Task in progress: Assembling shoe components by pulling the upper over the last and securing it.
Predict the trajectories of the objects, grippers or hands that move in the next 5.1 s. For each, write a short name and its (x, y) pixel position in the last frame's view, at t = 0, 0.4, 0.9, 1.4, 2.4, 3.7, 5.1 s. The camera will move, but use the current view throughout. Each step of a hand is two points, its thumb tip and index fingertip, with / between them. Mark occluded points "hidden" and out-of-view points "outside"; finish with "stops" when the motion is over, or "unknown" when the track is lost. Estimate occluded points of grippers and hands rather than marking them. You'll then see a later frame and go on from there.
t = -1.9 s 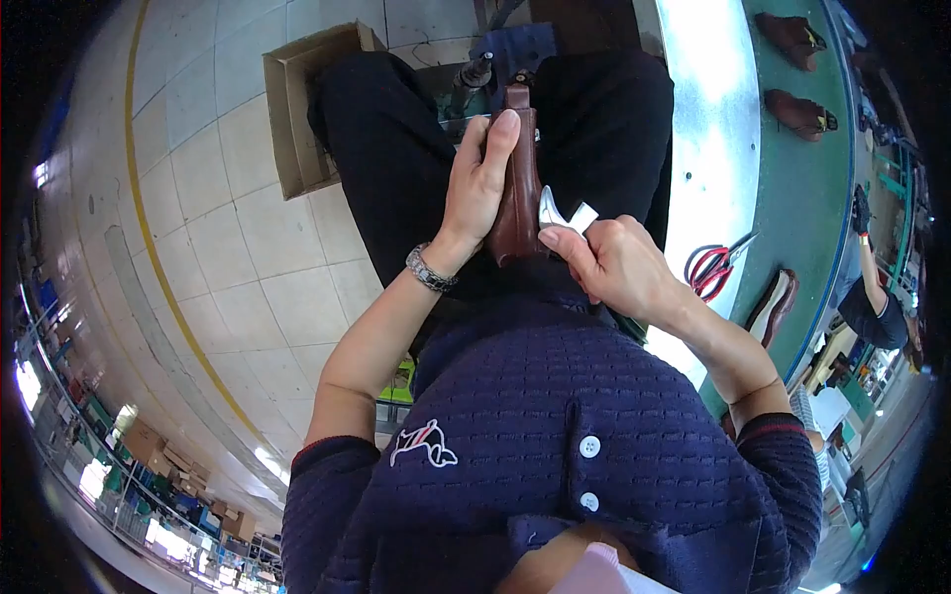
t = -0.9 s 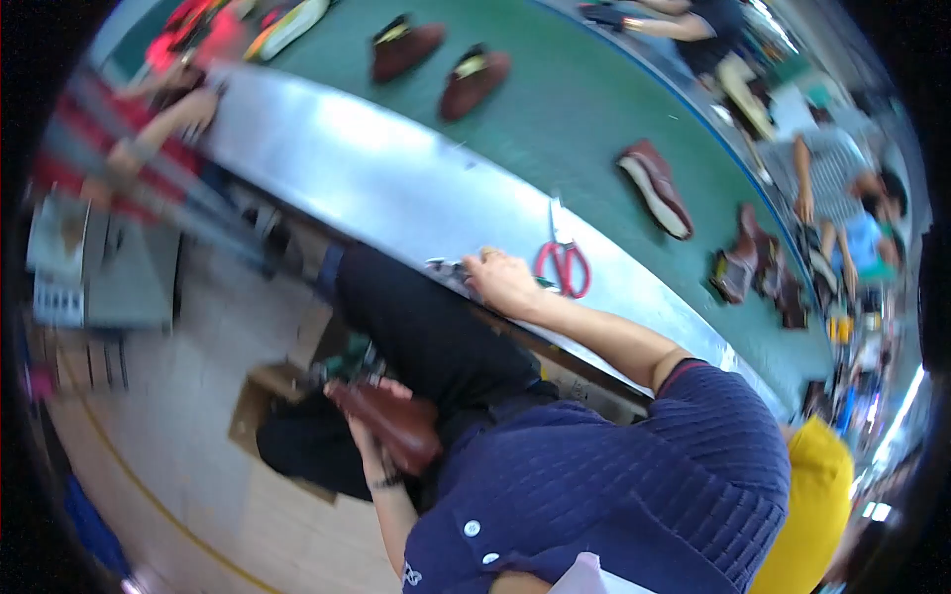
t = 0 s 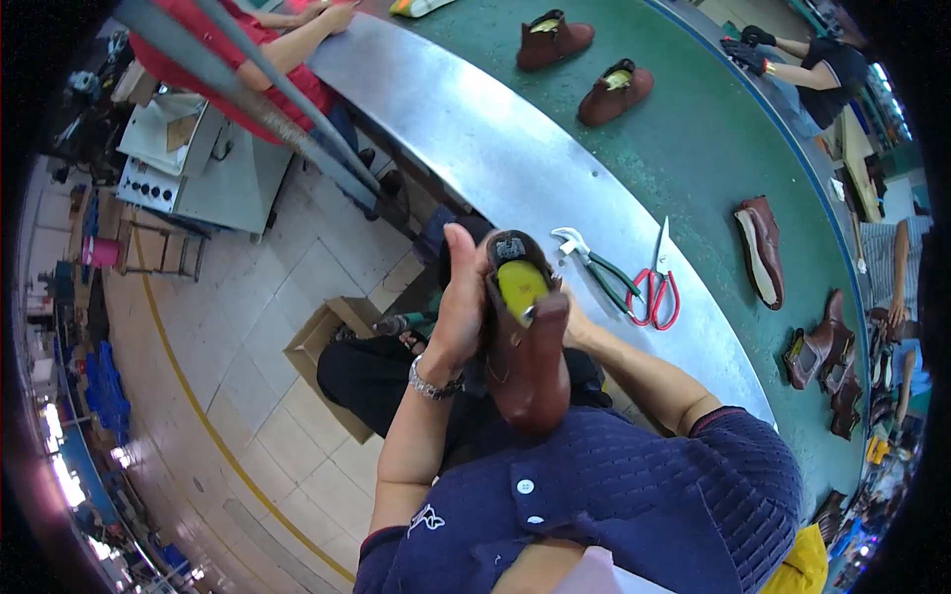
brown leather ankle boot: (525, 334) (689, 187) (728, 180) stops
brown leather ankle boot: (615, 92) (615, 92) (619, 92) (590, 166) (441, 345) (514, 349) (412, 364)
left hand: (444, 229)/(533, 247) (425, 246)/(476, 232) (452, 309)/(469, 302) (493, 330)/(455, 265) (476, 405)/(404, 330) (511, 346)/(466, 313) (366, 365)/(376, 333)
right hand: (516, 303)/(507, 261) (664, 213)/(665, 212) (599, 98)/(613, 87) (609, 103)/(623, 125) (489, 259)/(480, 249) (516, 360)/(527, 343) (399, 335)/(377, 299)

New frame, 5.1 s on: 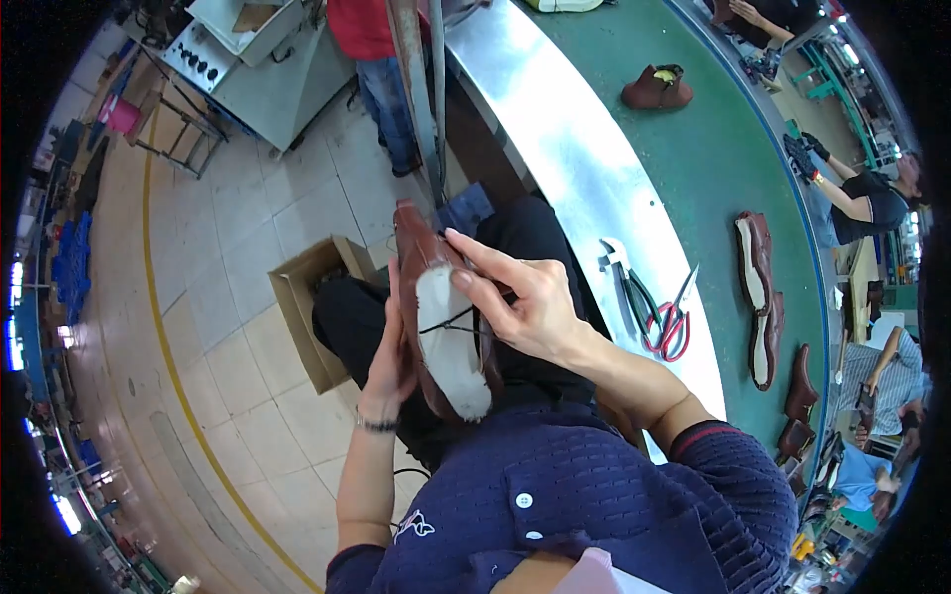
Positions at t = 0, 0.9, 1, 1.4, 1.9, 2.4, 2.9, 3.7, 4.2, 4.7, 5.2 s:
brown leather ankle boot: (443, 319) (421, 331) (430, 321) (429, 315) (423, 311) (416, 310) (423, 313) (426, 318) (428, 322) (426, 323) (432, 316)
green-handled lasting pliers: (630, 285) (627, 277) (628, 274) (531, 271) (440, 261) (446, 266) (451, 260) (382, 232) (590, 210) (602, 237) (602, 237)
red-handled scissors: (673, 319) (673, 319) (673, 319) (673, 319) (673, 319) (673, 319) (673, 319) (673, 319) (673, 319) (676, 317) (527, 310)
thin black tie strap: (450, 322) (404, 289) (410, 273) (432, 273) (427, 277) (419, 280) (424, 286) (422, 282) (412, 281) (408, 281) (422, 273)
left hand: (391, 306)/(402, 278) (405, 322)/(424, 308) (413, 305)/(433, 295) (410, 266)/(386, 248) (398, 259)/(393, 249) (392, 262)/(388, 246) (399, 287)/(399, 250) (393, 277)/(389, 257) (380, 278)/(394, 241) (380, 272)/(387, 237) (431, 319)/(398, 296)
right hand: (464, 279)/(455, 233) (629, 273)/(642, 245) (627, 281)/(639, 254) (529, 279)/(518, 243) (433, 266)/(436, 234) (455, 287)/(444, 235) (478, 278)/(442, 232) (421, 249)/(368, 201) (582, 229)/(601, 192) (668, 336)/(686, 331) (563, 359)/(554, 333)

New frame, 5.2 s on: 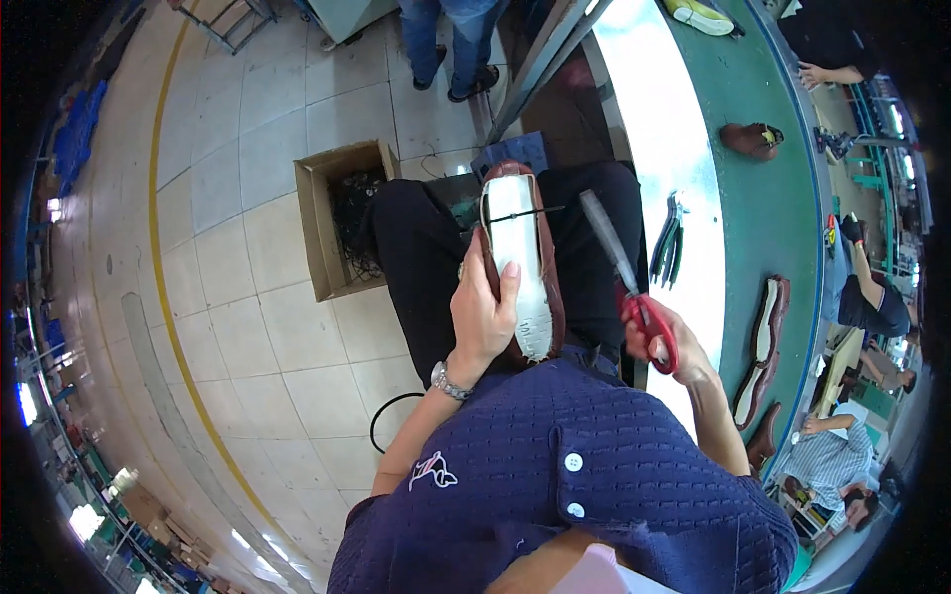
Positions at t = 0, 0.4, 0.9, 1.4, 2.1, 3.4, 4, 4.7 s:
brown leather ankle boot: (522, 264) (522, 263) (528, 270) (531, 262) (531, 267) (550, 290) (536, 320) (507, 323)
red-handled scissors: (632, 293) (563, 308) (654, 310) (692, 292) stops
thin black tie strap: (517, 215) (527, 214) (525, 213) (501, 231) hidden hidden hidden hidden
left hand: (517, 266)/(478, 230) (510, 268)/(481, 235) (523, 226)/(510, 189) (441, 258)/(432, 251) (517, 256)/(485, 211) (533, 365)/(513, 242) (544, 306)/(529, 287) (529, 290)/(528, 276)
right hand: (648, 347)/(624, 315) (575, 308)/(564, 344) (636, 324)/(637, 333) (685, 305)/(699, 300) (518, 233)/(535, 180) (571, 340)/(563, 285) (548, 358)/(549, 309) (538, 351)/(543, 276)

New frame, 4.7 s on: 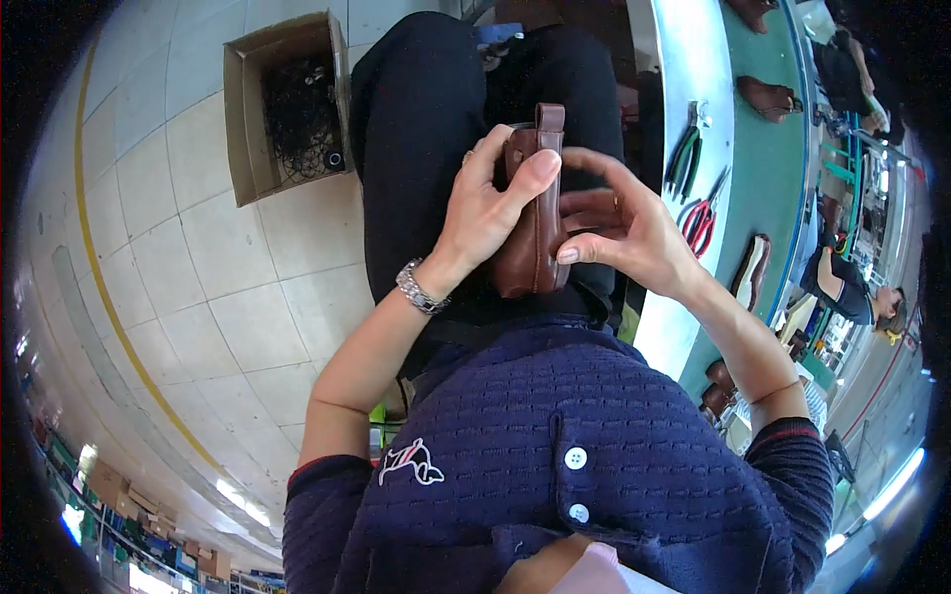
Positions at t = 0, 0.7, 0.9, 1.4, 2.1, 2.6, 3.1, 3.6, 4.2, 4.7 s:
brown leather ankle boot: (530, 208) (559, 216) (552, 217) (575, 213) (618, 148) (573, 117) (558, 121) (582, 121) (552, 131) (536, 132)
green-handled lasting pliers: (688, 150) (688, 150) (688, 150) (688, 150) (688, 150) (688, 150) (690, 143) (603, 149) (630, 70) (576, 73)
left hand: (553, 167)/(537, 154) (573, 208)/(540, 178) (567, 207)/(535, 176) (561, 149)/(551, 153) (508, 111)/(528, 103) (444, 32)/(509, 60) (504, 135)/(458, 160) (530, 143)/(493, 135) (534, 83)/(500, 51) (540, 101)/(508, 59)
right hand: (563, 257)/(562, 156) (571, 286)/(548, 173) (560, 283)/(547, 169) (548, 308)/(589, 151) (575, 208)/(623, 118) (656, 70)/(657, 47) (699, 135)/(681, 130) (636, 186)/(578, 105) (656, 122)/outside (608, 105)/(553, 37)

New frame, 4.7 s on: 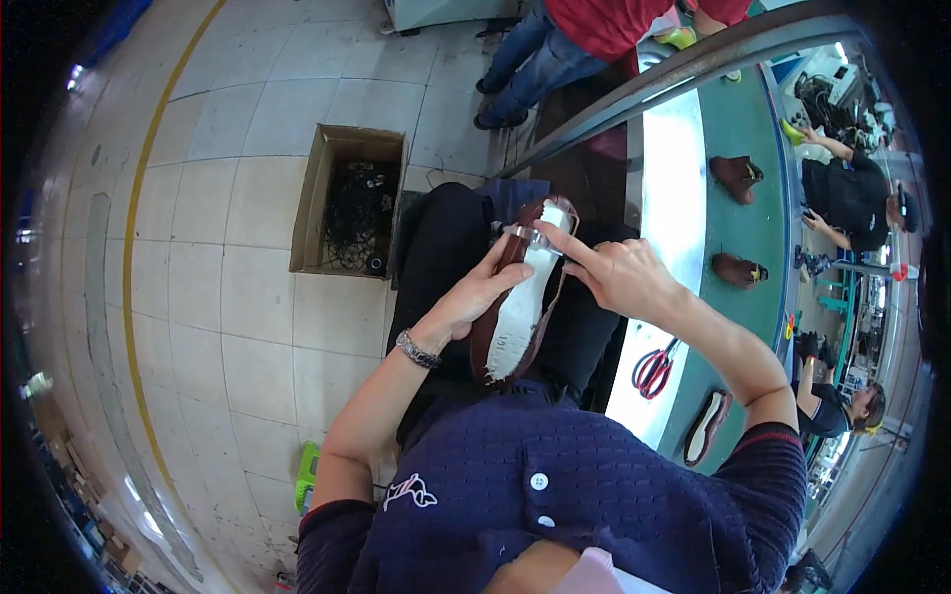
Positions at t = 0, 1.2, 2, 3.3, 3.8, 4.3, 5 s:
brown leather ankle boot: (520, 293) (517, 284) (602, 253) (586, 229) (581, 229) (587, 227) (594, 222)
green-handled lasting pliers: (557, 251) (522, 319) (634, 319) (648, 238) (653, 234) (635, 242) (610, 224)
left hand: (530, 269)/(520, 230) (507, 338)/(502, 298) (616, 263)/(623, 221) (582, 258)/(602, 215) (585, 253)/(601, 217) (593, 254)/(597, 225) (560, 242)/(572, 207)
right hand: (577, 274)/(549, 223) (539, 340)/(510, 288) (619, 333)/(637, 286) (640, 254)/(650, 207) (644, 242)/(655, 204) (630, 257)/(637, 210) (608, 247)/(621, 195)

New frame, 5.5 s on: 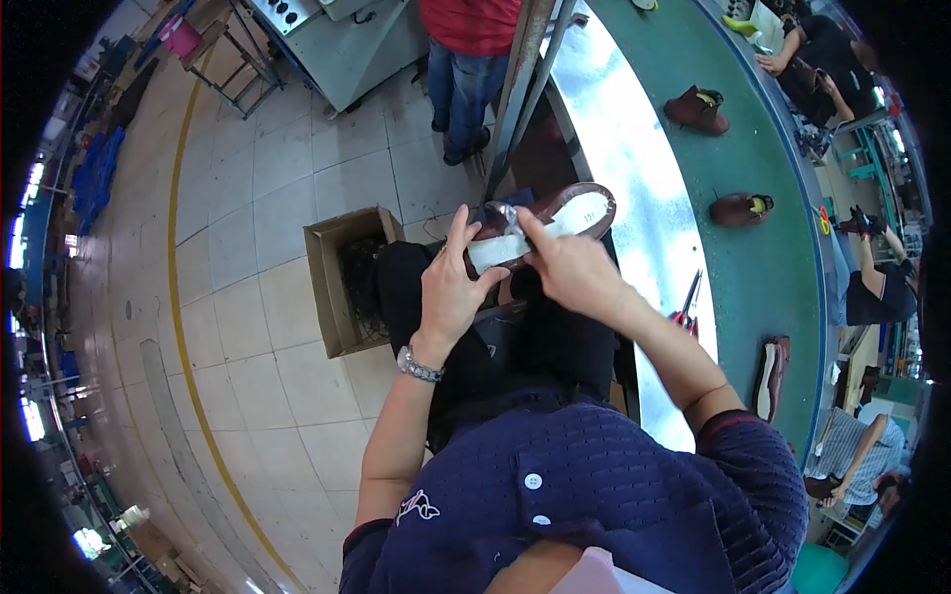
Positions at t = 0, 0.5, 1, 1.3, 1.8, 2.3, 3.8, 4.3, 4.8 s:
brown leather ankle boot: (541, 232) (508, 309) (505, 323) (502, 347) (516, 353) (511, 334) (484, 327) (628, 292) (780, 379)
green-handled lasting pliers: (522, 238) (587, 275) (572, 358) (559, 374) (565, 376) (561, 358) (634, 290) (648, 308) (648, 308)
left hand: (504, 274)/(461, 205) (514, 295)/(493, 270) (523, 385)/(466, 292) (485, 319)/(492, 297) (500, 312)/(509, 307) (498, 288)/(509, 297) (464, 274)/(484, 280) (584, 257)/(589, 215) (555, 236)/(568, 238)
right hand: (539, 260)/(526, 206) (581, 282)/(578, 255) (561, 371)/(557, 366) (548, 370)/(550, 392) (548, 385)/(593, 391) (542, 364)/(578, 382) (645, 301)/(647, 280) (618, 378)/(645, 302) (747, 351)/(770, 360)

